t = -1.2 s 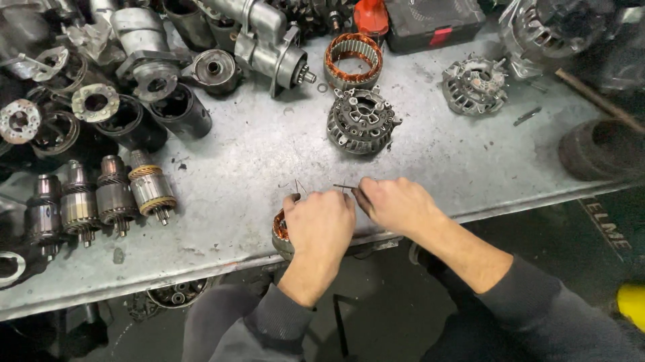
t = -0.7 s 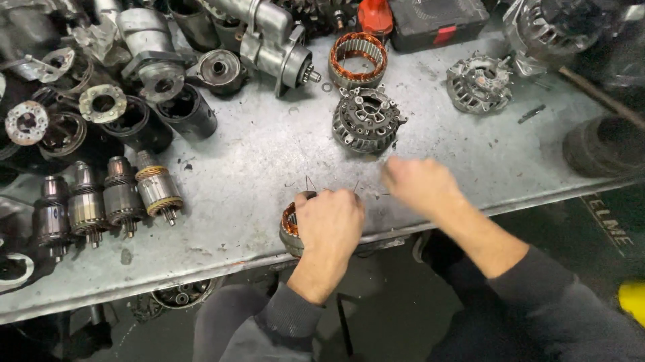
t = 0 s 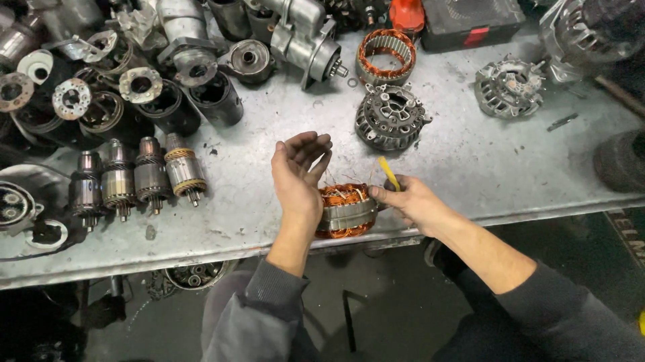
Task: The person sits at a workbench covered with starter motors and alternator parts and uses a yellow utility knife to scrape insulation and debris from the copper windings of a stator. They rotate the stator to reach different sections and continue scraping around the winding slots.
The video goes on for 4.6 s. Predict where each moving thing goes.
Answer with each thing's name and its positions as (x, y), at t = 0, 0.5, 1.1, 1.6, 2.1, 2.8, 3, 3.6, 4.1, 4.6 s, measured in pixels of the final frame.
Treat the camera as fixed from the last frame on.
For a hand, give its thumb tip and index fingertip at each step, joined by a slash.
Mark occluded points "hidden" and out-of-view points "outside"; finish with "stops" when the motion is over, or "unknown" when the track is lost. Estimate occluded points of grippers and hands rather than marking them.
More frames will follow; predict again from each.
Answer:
copper-wound stator with wire leads: (346, 209) (349, 218) (363, 216) (352, 191) (350, 193) (352, 196) (355, 198) (363, 196) (362, 196) (352, 192)
yellow utility knife: (389, 173) (390, 175) (402, 151) (412, 152) (406, 161) (401, 178) (402, 179) (417, 150) (416, 149) (403, 165)
left hand: (289, 148)/(315, 139) (379, 201)/(365, 201) (373, 188)/(363, 183) (385, 188)/(376, 169) (394, 179)/(390, 175) (389, 185)/(384, 185) (391, 184)/(385, 185) (382, 156)/(382, 149) (372, 146)/(377, 140) (398, 177)/(396, 173)
right hand: (371, 190)/(380, 193) (378, 198)/(385, 193) (385, 178)/(393, 164) (393, 175)/(401, 163) (411, 167)/(416, 174) (404, 183)/(418, 186) (406, 183)/(419, 187) (422, 159)/(416, 166) (422, 157)/(416, 165) (407, 174)/(411, 172)

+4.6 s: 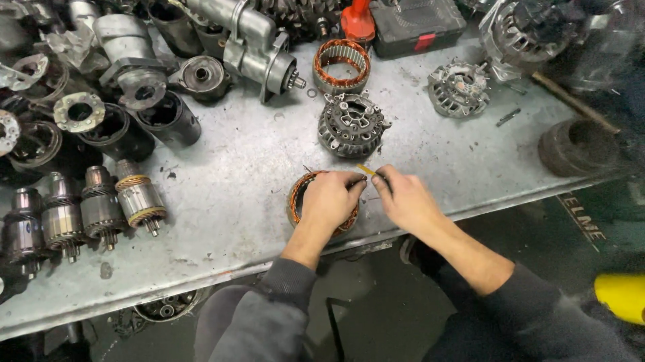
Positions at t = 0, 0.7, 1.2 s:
yellow utility knife: (369, 172) (381, 167) (383, 173)
right hand: (373, 181)/(378, 178) (381, 180)/(394, 187) (387, 173)/(399, 179)

